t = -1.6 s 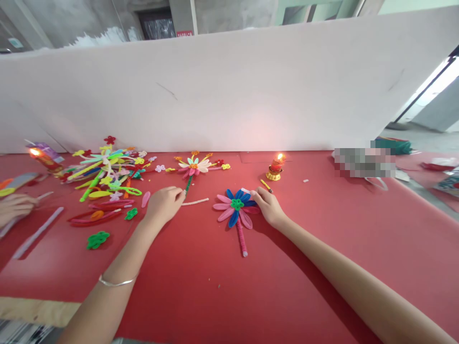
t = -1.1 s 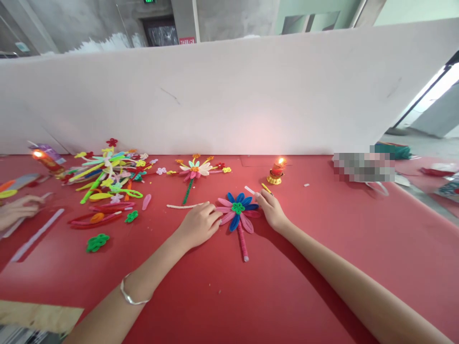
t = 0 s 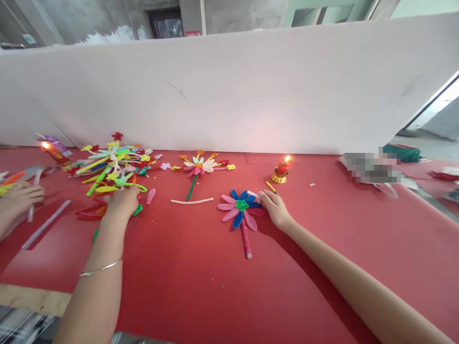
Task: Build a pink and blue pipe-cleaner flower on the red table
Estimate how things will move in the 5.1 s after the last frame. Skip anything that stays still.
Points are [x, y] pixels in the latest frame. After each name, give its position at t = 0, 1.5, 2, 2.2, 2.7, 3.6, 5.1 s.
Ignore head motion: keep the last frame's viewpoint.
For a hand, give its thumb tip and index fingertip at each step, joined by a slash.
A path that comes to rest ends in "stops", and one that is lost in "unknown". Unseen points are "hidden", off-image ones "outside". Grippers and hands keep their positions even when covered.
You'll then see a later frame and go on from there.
translucent glue stick: [253, 194] [255, 187] [288, 171] [297, 169] [294, 167] [291, 168] [290, 169]
left hand: [134, 197]/[138, 196] [204, 200]/[211, 197] [208, 203]/[208, 202] [213, 206]/[213, 205] [212, 202]/[212, 208] [205, 198]/[211, 194] [212, 206]/[219, 204]
right hand: [260, 191]/[263, 204] [261, 191]/[261, 199] [294, 178]/[287, 184] [300, 179]/[292, 178] [297, 176]/[291, 173] [293, 176]/[289, 176] [289, 178]/[287, 177]

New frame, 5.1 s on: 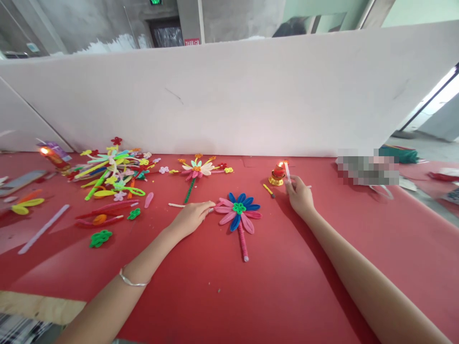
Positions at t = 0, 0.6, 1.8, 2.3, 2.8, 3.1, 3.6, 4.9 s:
right hand: [287, 181]/[285, 179] [286, 182]/[286, 181] [289, 183]/[287, 182] [289, 183]/[288, 182] [291, 184]/[289, 180] [291, 183]/[289, 179] [293, 183]/[289, 178] [294, 183]/[288, 189]

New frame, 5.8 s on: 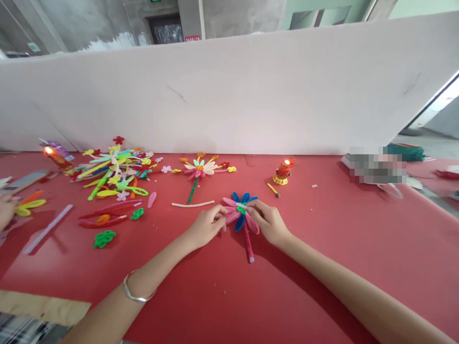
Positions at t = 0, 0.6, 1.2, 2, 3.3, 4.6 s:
pink and blue pipe-cleaner flower: [242, 209] [242, 209] [242, 209] [242, 209] [242, 209] [236, 194]
translucent glue stick: [243, 206] [240, 212] [239, 212] [241, 214] [253, 197] [268, 195]
pink pipe cleaner: [221, 217] [212, 237] [210, 238] [211, 239] [206, 230] [192, 198]
left hand: [225, 218]/[228, 217] [230, 215]/[232, 220] [229, 215]/[232, 221] [229, 218]/[231, 227] [222, 205]/[225, 209] [195, 186]/[199, 188]
right hand: [249, 208]/[245, 212] [245, 214]/[243, 218] [245, 215]/[243, 218] [247, 216]/[245, 219] [257, 203]/[256, 204] [264, 205]/[266, 209]

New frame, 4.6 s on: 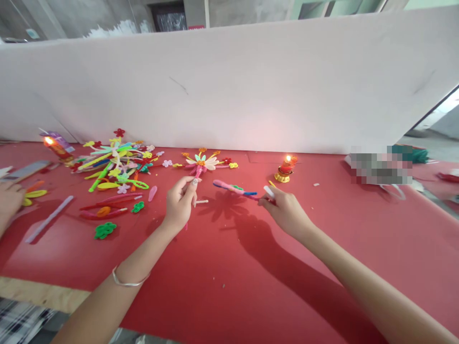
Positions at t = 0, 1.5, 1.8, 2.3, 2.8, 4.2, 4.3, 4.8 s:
pink and blue pipe-cleaner flower: [237, 190] [235, 204] stops
translucent glue stick: [269, 192] [270, 203] [270, 204] stops
pink pipe cleaner: [193, 193] [214, 207] stops
left hand: [197, 181]/[200, 183] [217, 209]/[227, 205] [214, 209]/[227, 204] [215, 209]/[227, 205] [214, 210]/[227, 204] [218, 210]/[227, 204] [220, 210]/[226, 202] [213, 209]/[225, 204]

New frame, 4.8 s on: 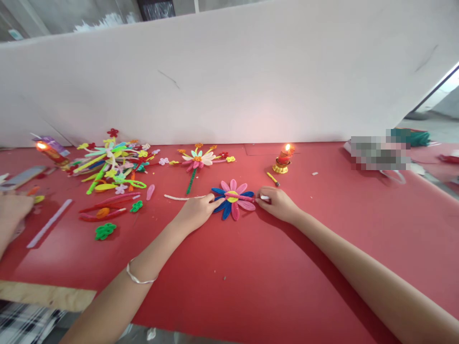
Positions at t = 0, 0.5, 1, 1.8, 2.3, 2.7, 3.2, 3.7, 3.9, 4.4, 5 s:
translucent glue stick: [265, 198] [265, 198] [264, 198] [264, 198] [264, 198] [272, 187] [295, 170] [300, 161] [299, 159] [294, 157] [291, 158]
pink pipe cleaner: [214, 202] [214, 201] [214, 201] [214, 203] [205, 207] stops
pink pipe cleaner: [118, 199] [118, 199] [118, 199] [118, 199] [126, 198] [129, 198] [188, 174] [241, 215] [244, 216] [246, 224] [245, 222]
left hand: [211, 204]/[224, 199] [211, 205]/[224, 199] [211, 204]/[224, 199] [209, 195]/[215, 184] [125, 193]/[128, 191] [122, 190]/[125, 189] [182, 180]/[182, 176] [236, 221]/[237, 224] [238, 222]/[238, 224] [238, 228]/[234, 230] [240, 224]/[238, 229]
right hand: [259, 199]/[265, 205] [259, 200]/[265, 205] [259, 200]/[265, 205] [260, 200]/[265, 206] [259, 200]/[265, 205] [268, 189]/[270, 193] [296, 173]/[290, 170] [301, 168]/[296, 161] [300, 169]/[296, 164] [296, 165]/[289, 170] [292, 166]/[289, 167]

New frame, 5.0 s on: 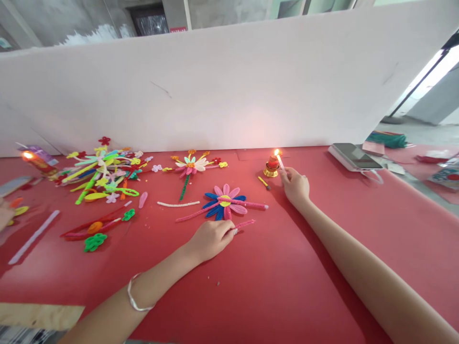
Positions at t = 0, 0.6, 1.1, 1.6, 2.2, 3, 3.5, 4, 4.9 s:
left hand: [233, 229]/[231, 235] [237, 233]/[232, 239] [239, 232]/[238, 240] [238, 234]/[232, 237] [240, 235]/[233, 237] stops

